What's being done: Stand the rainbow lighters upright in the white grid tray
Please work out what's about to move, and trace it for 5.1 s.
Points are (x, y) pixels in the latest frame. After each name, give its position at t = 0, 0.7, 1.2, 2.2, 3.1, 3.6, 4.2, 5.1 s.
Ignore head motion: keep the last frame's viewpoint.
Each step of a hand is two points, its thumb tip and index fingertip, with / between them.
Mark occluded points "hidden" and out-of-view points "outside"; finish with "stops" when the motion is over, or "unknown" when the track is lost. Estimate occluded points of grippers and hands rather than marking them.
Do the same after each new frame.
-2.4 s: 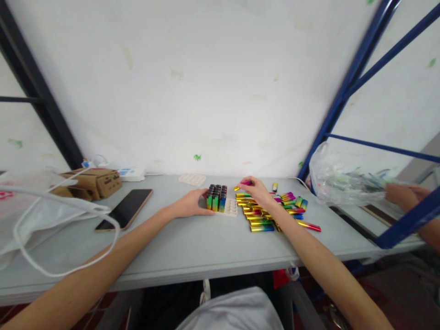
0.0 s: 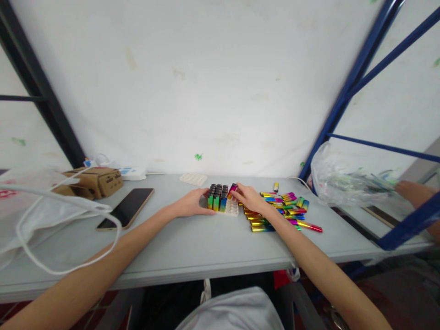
green and gold lighter: hidden hidden (246, 185) (249, 183) (247, 184) (234, 194) (230, 196) (230, 196)
right hand: (231, 192)/(234, 195) (250, 189)/(248, 188) (249, 188)/(248, 184) (242, 178)/(247, 191) (239, 181)/(243, 190) (234, 191)/(242, 199) (240, 185)/(244, 192) (260, 193)/(261, 195)

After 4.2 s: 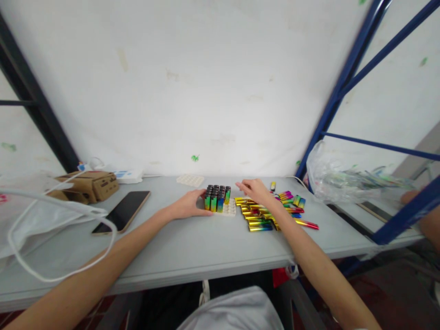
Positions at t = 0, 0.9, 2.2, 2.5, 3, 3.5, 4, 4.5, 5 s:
gold rainbow lighter: hidden (260, 195) (241, 185) (240, 184) (244, 187) (236, 195) (229, 199) stops
right hand: (237, 185)/(241, 193) (257, 193)/(258, 195) (235, 184)/(244, 193) (234, 184)/(241, 193) (236, 186)/(246, 193) (232, 186)/(236, 193) (228, 197)/(235, 200) (225, 201)/(233, 202) (244, 195)/(241, 193)

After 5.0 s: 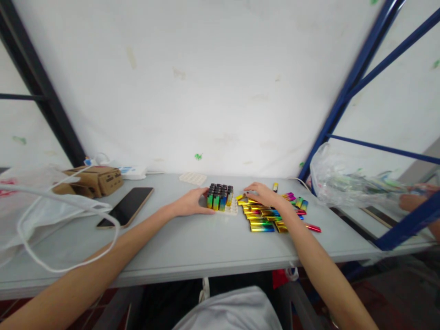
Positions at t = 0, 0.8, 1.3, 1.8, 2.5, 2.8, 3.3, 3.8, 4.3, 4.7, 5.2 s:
gold rainbow lighter: (243, 195) (243, 182) (244, 182) (248, 182) (240, 195) (231, 202) stops
gold rainbow lighter: (276, 186) (276, 186) (276, 186) (276, 186) (276, 186) (276, 186) (268, 183) (262, 182) (251, 182) (244, 185) (244, 183)
right hand: (246, 194)/(243, 193) (246, 180)/(246, 180) (242, 177)/(241, 186) (242, 181)/(248, 191) (236, 186)/(240, 195) (230, 199)/(238, 205) (252, 181)/(254, 187) (266, 185)/(265, 177) (251, 172)/(250, 172) (239, 178)/(239, 182) unknown

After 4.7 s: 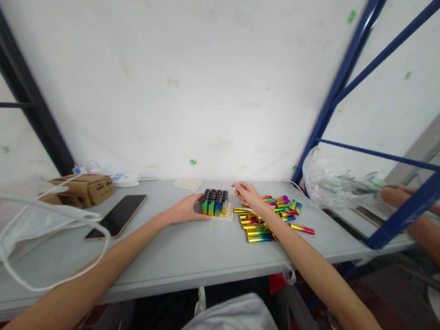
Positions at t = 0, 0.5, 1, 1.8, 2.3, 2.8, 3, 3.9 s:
gold rainbow lighter: (239, 190) (238, 188) (238, 187) (227, 209) (225, 209) (223, 212) stops

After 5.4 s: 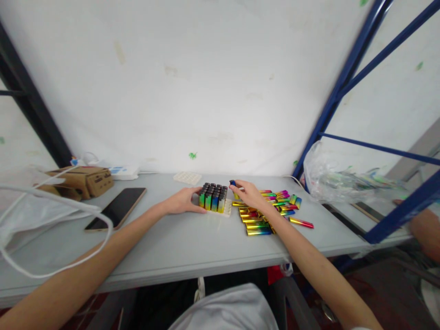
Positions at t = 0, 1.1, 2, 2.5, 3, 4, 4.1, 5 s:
gold rainbow lighter: hidden hidden (241, 200) (243, 178) (248, 181) (241, 188) (238, 191) (229, 199)
right hand: (231, 186)/(233, 192) (228, 193)/(234, 197) (244, 203)/(245, 202) (245, 178)/(246, 180) (245, 172)/(243, 178) (235, 183)/(239, 191) (234, 185)/(241, 193) (229, 196)/(237, 202)

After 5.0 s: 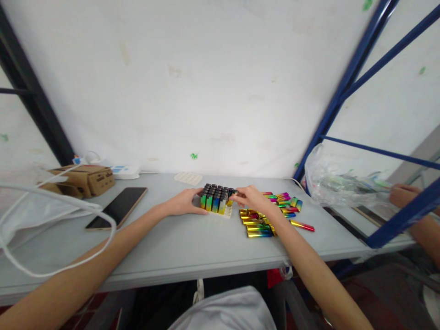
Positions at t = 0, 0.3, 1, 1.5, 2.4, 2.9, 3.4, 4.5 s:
red and gold lighter: hidden hidden (263, 195) (253, 181) (247, 186) (242, 186) (231, 199) (230, 202)
right hand: (231, 197)/(238, 203) (231, 198)/(237, 204) (267, 194)/(262, 191) (253, 181)/(250, 181) (244, 178)/(248, 191) (241, 176)/(236, 186) (230, 194)/(233, 192) (259, 212)/(256, 209)

